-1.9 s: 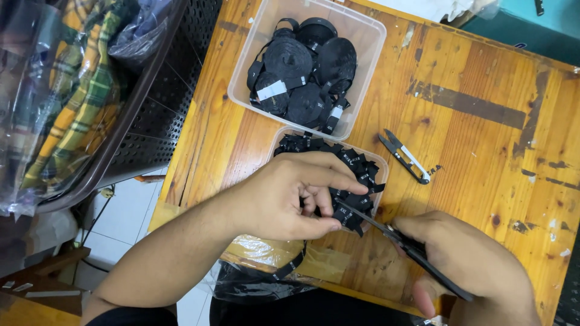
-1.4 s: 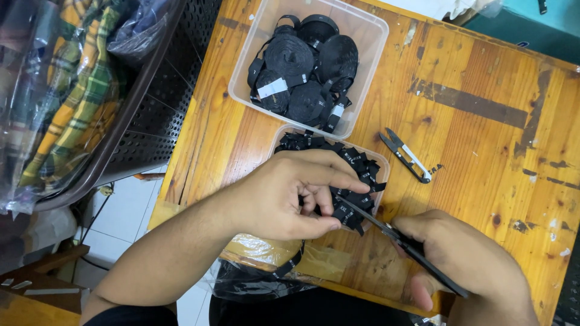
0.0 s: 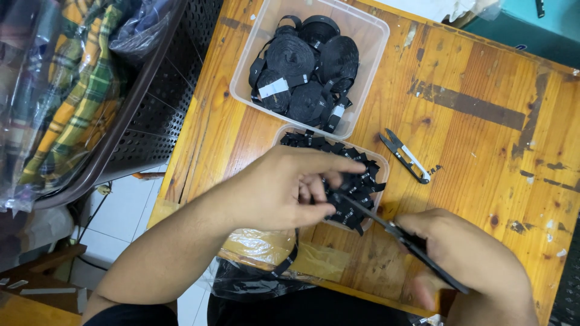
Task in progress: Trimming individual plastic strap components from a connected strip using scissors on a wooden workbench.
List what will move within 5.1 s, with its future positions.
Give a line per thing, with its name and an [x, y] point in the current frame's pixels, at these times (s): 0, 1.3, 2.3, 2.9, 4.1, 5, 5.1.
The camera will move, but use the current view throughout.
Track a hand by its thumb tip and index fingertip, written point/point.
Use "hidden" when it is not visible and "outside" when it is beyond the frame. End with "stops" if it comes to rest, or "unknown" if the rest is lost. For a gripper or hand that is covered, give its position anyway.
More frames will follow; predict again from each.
black printed label strip: [333, 196] [334, 208] [331, 191] [335, 185] [334, 205] [326, 189] [328, 188]
left hand: [332, 214]/[362, 170] [334, 226]/[359, 198] [330, 203]/[348, 181] [336, 193]/[344, 177] [331, 224]/[360, 188] [328, 205]/[350, 164] [329, 203]/[337, 180]
right hand: [410, 298]/[425, 252] [421, 301]/[404, 257] [408, 308]/[404, 248] [403, 305]/[404, 245] [393, 304]/[412, 249] [417, 303]/[410, 246] [420, 303]/[411, 244]

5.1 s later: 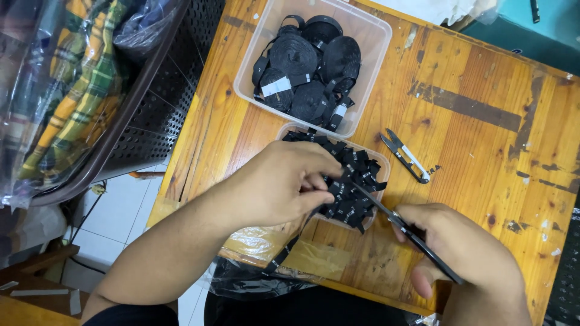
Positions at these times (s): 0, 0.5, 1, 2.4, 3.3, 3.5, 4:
black printed label strip: [332, 186] [341, 177] [339, 191] [331, 186] [341, 180] [345, 181] [340, 188]
left hand: [332, 200]/[341, 178] [338, 183]/[344, 171] [335, 206]/[358, 178] [332, 204]/[351, 171] [338, 187]/[338, 183] [337, 179]/[346, 176] [332, 204]/[364, 172]
right hand: [420, 301]/[411, 242] [407, 301]/[409, 242] [407, 298]/[398, 242] [405, 304]/[408, 241] [410, 286]/[407, 237] [421, 279]/[405, 235] [423, 279]/[416, 242]

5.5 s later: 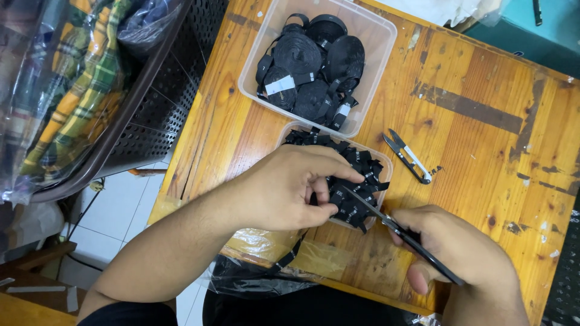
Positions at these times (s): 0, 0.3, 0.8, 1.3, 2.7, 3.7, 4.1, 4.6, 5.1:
black printed label strip: [337, 196] [336, 196] [335, 197] [331, 188] [345, 177] [342, 192] [343, 195] [341, 199] [340, 199]
left hand: [335, 209]/[360, 183] [332, 212]/[359, 184] [331, 214]/[362, 182] [332, 194]/[336, 190] [337, 176]/[339, 177] [342, 209]/[364, 178] [342, 213]/[365, 181] stops
right hand: [400, 301]/[406, 245] [399, 285]/[409, 246] [387, 288]/[413, 249] [418, 276]/[406, 237] [421, 277]/[402, 234] [437, 290]/[404, 244] [406, 310]/[405, 247] [421, 298]/[401, 246] [385, 294]/[405, 248]

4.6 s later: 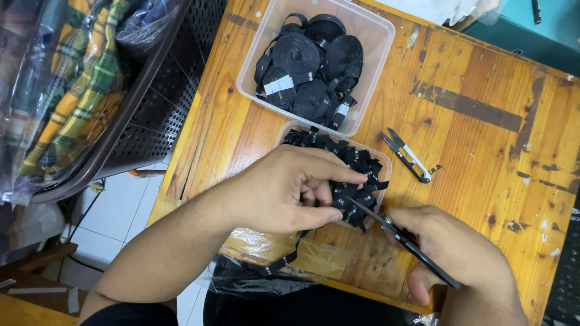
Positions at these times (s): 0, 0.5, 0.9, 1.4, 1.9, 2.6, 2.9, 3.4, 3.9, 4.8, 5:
large black scissors: [397, 235] [394, 232] [391, 226] [394, 224] [422, 202] [466, 187] [453, 192] [430, 228] [405, 238] [398, 239] [397, 238]
black printed label strip: [340, 198] [338, 199] [335, 198] [329, 188] [352, 206] [362, 208] [363, 208] [347, 188] [344, 202] [339, 209] [339, 208]
left hand: [340, 214]/[364, 183] [339, 214]/[365, 183] [336, 215]/[366, 182] [331, 198]/[361, 160] [355, 217]/[380, 179] [348, 230]/[368, 209] [354, 236]/[374, 219] [342, 204]/[364, 172] [340, 225]/[366, 191] [339, 230]/[365, 202] [339, 229]/[367, 198]
right hand: [421, 297]/[400, 245] [384, 293]/[404, 247] [394, 281]/[401, 243] [397, 279]/[401, 239] [365, 232]/[390, 228] [392, 195]/[419, 204] [385, 201]/[406, 209] [428, 284]/[415, 235] [417, 257]/[408, 255] [428, 303]/[409, 257] [387, 300]/[420, 252]

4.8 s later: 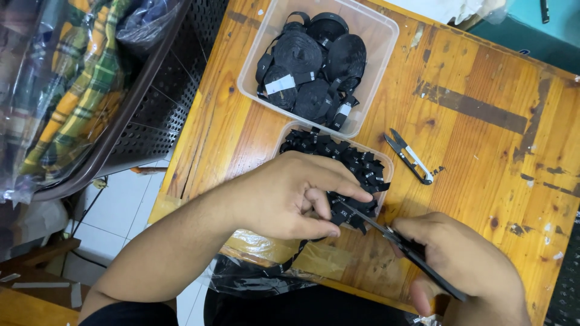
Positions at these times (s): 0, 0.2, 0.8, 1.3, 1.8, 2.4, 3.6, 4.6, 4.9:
large black scissors: [399, 240] [397, 239] [408, 231] [405, 227] [405, 227] [404, 233] [399, 239] [398, 225] [401, 218]
black printed label strip: [340, 211] [340, 210] [335, 184] [340, 179] [343, 174] [341, 194] [340, 205] [330, 182] [331, 181]
left hand: [339, 232]/[366, 204] [339, 231]/[368, 200] [337, 193]/[359, 164] [336, 189]/[351, 165] [339, 175]/[345, 173] [336, 211]/[361, 187] [339, 220]/[363, 192] [326, 193]/[350, 163] [333, 193]/[349, 167]
right hand: [428, 305]/[410, 258] [387, 302]/[421, 254] [405, 294]/[419, 249] [394, 295]/[414, 243] [414, 294]/[401, 241] [414, 311]/[406, 246] [401, 306]/[403, 251] [394, 299]/[407, 245] [389, 273]/[422, 237]

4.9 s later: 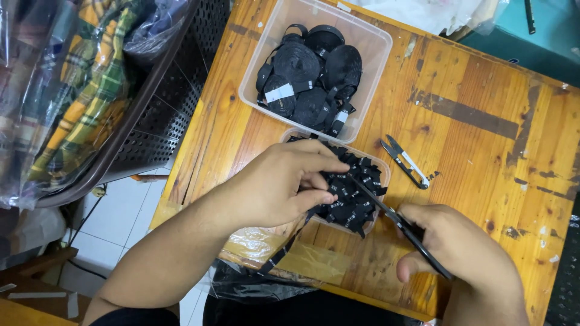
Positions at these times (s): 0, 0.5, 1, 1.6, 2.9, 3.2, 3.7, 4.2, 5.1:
large black scissors: [399, 222] [399, 227] [400, 227] [394, 232] [392, 233] [386, 230] [392, 217] [426, 206] [450, 196]
black printed label strip: [330, 185] [339, 179] [338, 192] [336, 196] [334, 199] [332, 199] [326, 191] [338, 193] [364, 210]
left hand: [332, 197]/[348, 171] [337, 192]/[342, 171] [334, 207]/[357, 178] [333, 212]/[358, 183] [330, 211]/[359, 185] [329, 213]/[359, 185] [326, 203]/[353, 162] [340, 208]/[357, 172] [357, 226]/[367, 207]
right hand: [389, 277]/[420, 240] [388, 284]/[409, 244] [399, 295]/[400, 240] [388, 299]/[370, 225] [388, 297]/[394, 245] [375, 281]/[406, 246] [406, 273]/[393, 232] [438, 262]/[403, 218] [378, 207]/[404, 204]

